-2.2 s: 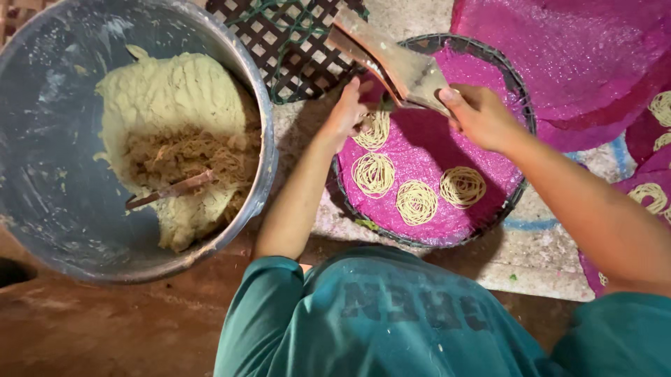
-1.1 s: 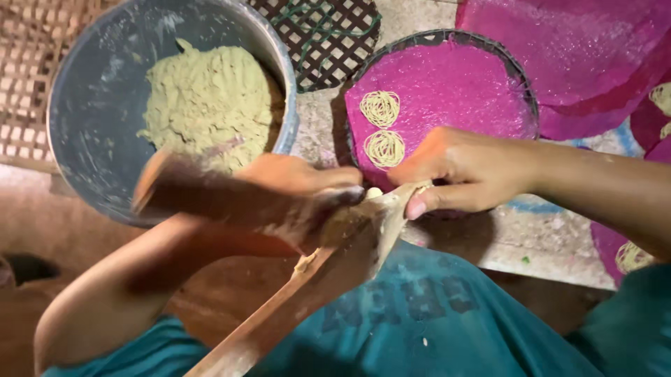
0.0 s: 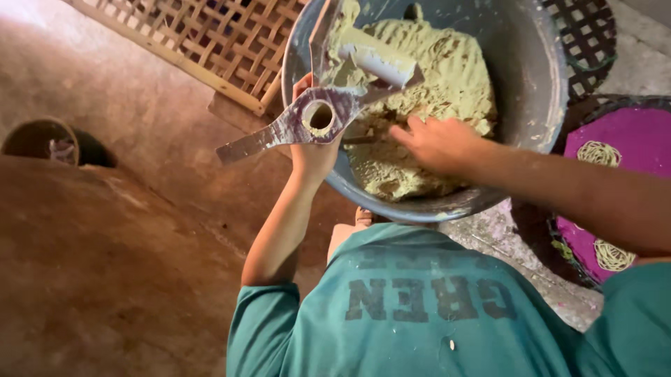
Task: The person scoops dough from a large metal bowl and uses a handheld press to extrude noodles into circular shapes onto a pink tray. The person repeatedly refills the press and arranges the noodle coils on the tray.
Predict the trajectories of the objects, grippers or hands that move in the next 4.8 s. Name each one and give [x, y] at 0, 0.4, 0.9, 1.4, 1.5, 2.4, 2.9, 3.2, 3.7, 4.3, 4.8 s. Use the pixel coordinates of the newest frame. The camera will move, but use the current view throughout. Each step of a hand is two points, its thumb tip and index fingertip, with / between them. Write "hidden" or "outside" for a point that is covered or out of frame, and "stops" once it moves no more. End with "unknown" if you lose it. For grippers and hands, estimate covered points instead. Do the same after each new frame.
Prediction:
wooden noodle press: [327, 99] [321, 102] [321, 91] [376, 114] [363, 113] [370, 99] [321, 60] [330, 62] [409, 83] [663, 212] outside
flat dough spatula: [367, 138] [384, 130] [457, 164] [414, 120] [413, 128] [389, 123] [382, 131] [394, 106] [343, 116] [290, 126] [290, 126]
left hand: [351, 111]/[329, 81] [344, 108]/[324, 80] [337, 97]/[317, 62] [390, 145]/[386, 99] [381, 138]/[380, 104] [372, 130]/[371, 85] [340, 81]/[306, 24] [349, 75]/[301, 20] [407, 139]/[413, 118] [660, 242]/outside outside
right hand: [419, 145]/[400, 128] [396, 150]/[402, 149] [491, 168]/[467, 160] [445, 128]/[431, 117] [474, 135]/[442, 118] [420, 131]/[411, 109] [406, 153]/[388, 120] [409, 124]/[400, 96] [502, 120]/[504, 48] outside outside

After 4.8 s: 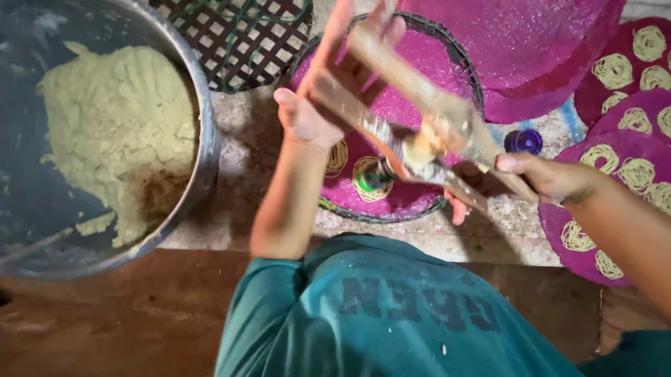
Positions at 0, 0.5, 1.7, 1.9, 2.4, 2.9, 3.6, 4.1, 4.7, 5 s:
wooden noodle press: [425, 136] [395, 104] [421, 77] [425, 69] [437, 63] [449, 84] [429, 61] [429, 57] [456, 75] [481, 63]
left hand: [291, 111]/[353, 24] [313, 45]/[325, 48] [343, 9]/[358, 13] outside [363, 79]/[366, 74] outside/[401, 4] outside/[374, 2] outside [399, 43]/[420, 63] [421, 91]/[427, 90]
right hand: [494, 161]/[445, 184] [442, 129]/[439, 162] [471, 105]/[475, 137] [474, 100]/[475, 132] [469, 100]/[463, 115] [494, 105]/[484, 148] [472, 86]/[477, 127] [473, 81]/[473, 121] [503, 95]/[502, 131] [523, 95]/[516, 131]

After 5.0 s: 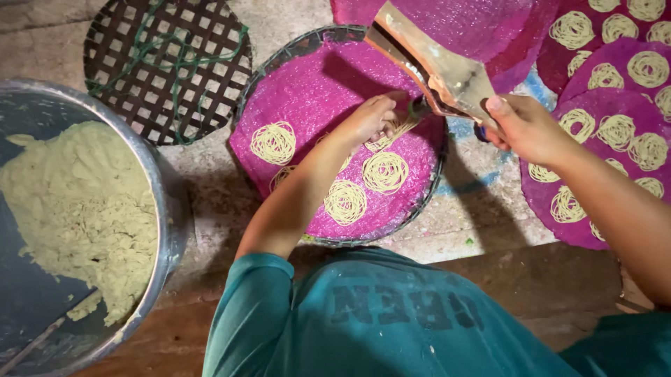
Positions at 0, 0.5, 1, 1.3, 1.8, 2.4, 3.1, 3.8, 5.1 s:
wooden noodle press: [440, 71] [458, 65] [423, 99] [392, 149] [406, 334] outside outside outside outside
flat dough spatula: [47, 332] [47, 332] [47, 332] [47, 332] [47, 332] [71, 322] [99, 311] hidden [17, 363]
left hand: [388, 103]/[395, 98] [369, 109]/[372, 86] [345, 36]/[370, 12] [432, 175]/[439, 145] [375, 342]/[377, 292] outside outside outside outside
right hand: [488, 100]/[490, 133] [500, 97]/[486, 127] [472, 109]/[474, 147] [482, 185]/[478, 126] [527, 328]/[522, 283] [29, 310]/outside [96, 332]/[60, 329] [49, 263]/[56, 256] outside

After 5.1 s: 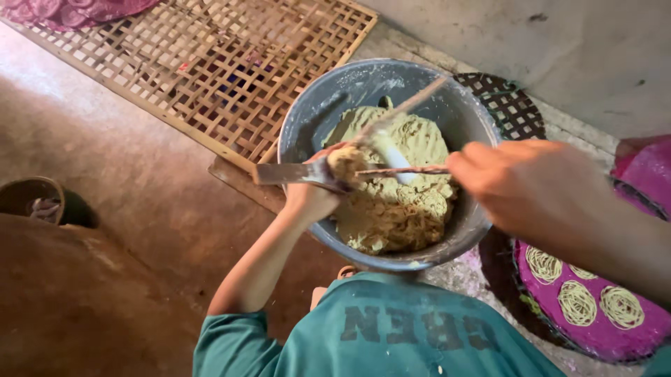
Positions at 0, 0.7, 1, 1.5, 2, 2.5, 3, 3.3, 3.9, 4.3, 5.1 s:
wooden noodle press: [346, 157] [365, 153] [346, 146] [312, 127] [330, 111] [340, 106] [526, 262] [649, 298] [656, 319] [664, 282] [648, 227]
flat dough spatula: [404, 171] [423, 173] [393, 145] [384, 134] [385, 137] [392, 170] stops
round tray with pink mesh liner: [598, 267] [598, 267] [598, 267] [598, 267] [598, 267] [598, 267] [598, 267] [598, 267] [540, 221] [580, 211] outside
left hand: [359, 183]/[360, 144] [371, 178]/[372, 135] [340, 153]/[343, 117] [341, 148]/[322, 114] [344, 135]/[335, 108] [350, 145]/[353, 130] [506, 283]/[525, 256] [633, 334]/[661, 314] [525, 150]/[524, 146] [501, 211]/[492, 192] [606, 146]/[643, 142]
right hand: [478, 177]/[460, 170] [409, 187]/[406, 178] [477, 165]/[462, 159] [458, 157]/[432, 139] [397, 160]/[389, 133] [415, 175]/[407, 136] [594, 311]/[623, 277] outside outside/[618, 356] [627, 331]/[632, 309] outside/[623, 281]

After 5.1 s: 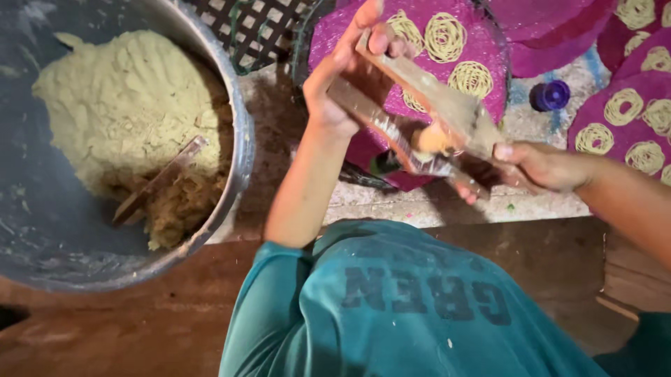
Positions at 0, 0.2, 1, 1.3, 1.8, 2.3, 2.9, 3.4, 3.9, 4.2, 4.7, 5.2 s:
wooden noodle press: [435, 126] [403, 110] [400, 113] [372, 98] [408, 86] [423, 65] [407, 88] [373, 80] [376, 71] [387, 44] [399, 43] [410, 37]
left hand: [334, 53]/[375, 16] [302, 47]/[327, 40] [305, 52]/[318, 53] [270, 29]/[293, 36] [318, 20]/[358, 13] [358, 97]/[351, 77] [295, 29]/[348, 17] [269, 13]/[301, 30] outside/[292, 17] outside outside [366, 73]/[370, 71]
right hand: [495, 147]/[450, 176] [463, 135]/[448, 167] [454, 135]/[463, 169] [423, 128]/[433, 162] [456, 115]/[457, 144] [461, 108]/[454, 122] [467, 115]/[454, 151] [422, 95]/[425, 125] [428, 82]/[437, 120] [435, 62]/[450, 97] [451, 59]/[459, 89] [459, 62]/[459, 88]

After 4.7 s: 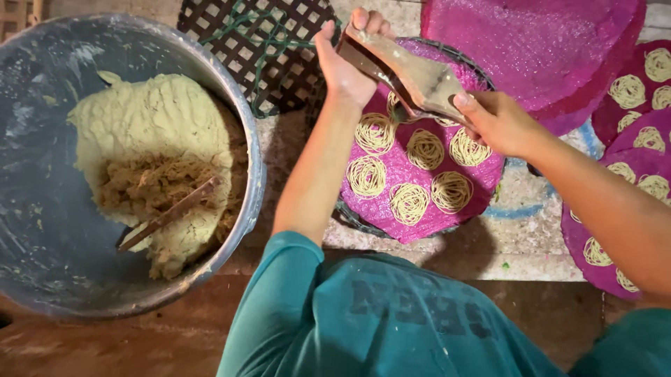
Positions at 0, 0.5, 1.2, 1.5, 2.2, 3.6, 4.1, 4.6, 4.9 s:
wooden noodle press: [414, 79] [424, 75] [461, 67] [474, 64] [352, 104] [356, 91] [360, 64] [491, 117] [546, 146]
round tray with pink mesh liner: [414, 138] [414, 138] [419, 141] [414, 141] [411, 130] [411, 130] [411, 130] [426, 137] [432, 144]
left hand: [334, 17]/[360, 19] [382, 105]/[385, 104] [342, 97]/[340, 70] [335, 117]/[324, 99] [266, 50]/[283, 71] [269, 65]/[334, 94] [328, 118]/[318, 88] [328, 171]/[331, 147] [338, 177]/[339, 163]
right hand: [459, 95]/[465, 123] [465, 99]/[465, 123] [504, 101]/[480, 131] [520, 102]/[473, 126] [392, 110]/[404, 136] [397, 101]/[407, 117] [407, 88]/[409, 111] [514, 172]/[475, 175] [561, 210]/[518, 216]

